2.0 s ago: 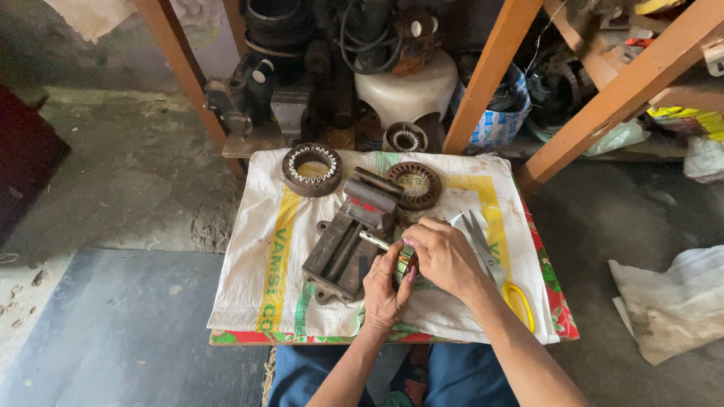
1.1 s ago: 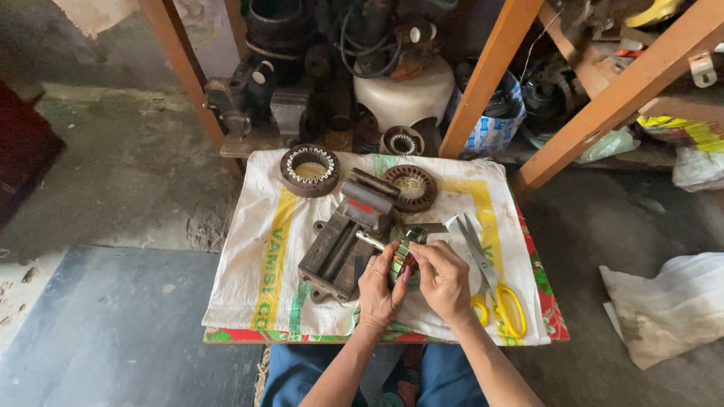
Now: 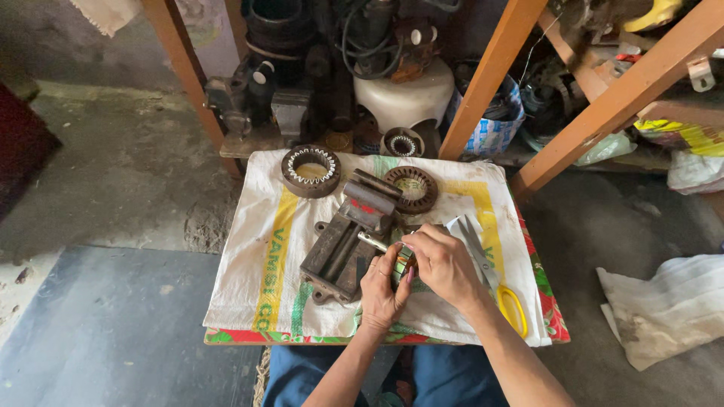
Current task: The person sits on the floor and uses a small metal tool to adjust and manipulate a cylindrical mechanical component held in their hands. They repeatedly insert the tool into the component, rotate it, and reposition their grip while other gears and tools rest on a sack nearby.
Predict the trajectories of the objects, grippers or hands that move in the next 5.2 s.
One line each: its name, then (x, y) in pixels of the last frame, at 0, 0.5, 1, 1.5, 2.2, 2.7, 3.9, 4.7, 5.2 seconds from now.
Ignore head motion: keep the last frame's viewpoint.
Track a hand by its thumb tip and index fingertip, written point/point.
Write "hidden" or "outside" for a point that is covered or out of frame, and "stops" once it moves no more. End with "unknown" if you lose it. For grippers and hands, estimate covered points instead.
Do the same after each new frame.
left hand: (411, 272)/(397, 244) (412, 271)/(398, 243) (412, 271)/(398, 243) (411, 270)/(398, 243) (413, 271)/(399, 243) (413, 272)/(398, 243) (413, 272)/(398, 242) (414, 275)/(398, 243) (416, 277)/(378, 238)
right hand: (415, 247)/(406, 237) (426, 255)/(417, 250) (425, 255)/(421, 247) (433, 247)/(429, 241) (449, 264)/(450, 245) (426, 263)/(424, 250) (422, 283)/(425, 259) (412, 268)/(410, 253) (408, 265)/(409, 258)

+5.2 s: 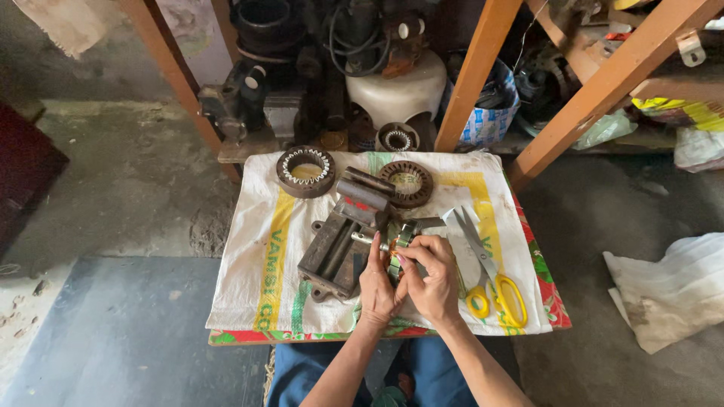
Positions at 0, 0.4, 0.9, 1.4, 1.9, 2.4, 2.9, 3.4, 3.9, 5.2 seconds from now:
left hand: (411, 270)/(372, 233) (416, 273)/(393, 238) stops

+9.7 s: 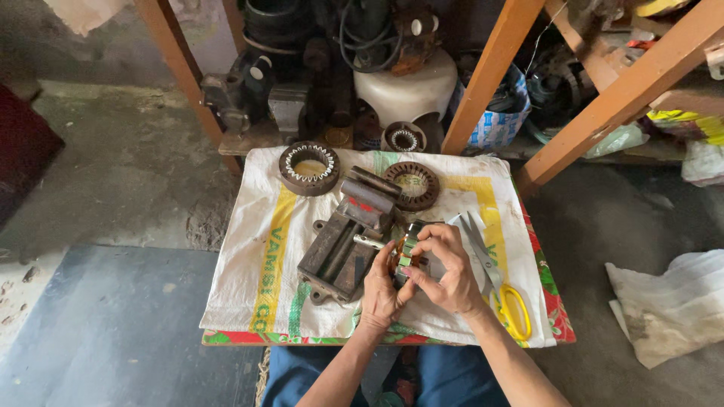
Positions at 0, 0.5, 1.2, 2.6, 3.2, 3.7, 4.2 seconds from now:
small white insulation strip: hidden hidden hidden (422, 245) (407, 250) hidden hidden
right hand: (406, 270)/(416, 253) (396, 268)/(408, 255) (408, 271)/(424, 252) (429, 247)/(428, 240) (411, 244)/(408, 241) (418, 250)/(413, 250) (420, 248)/(418, 244)

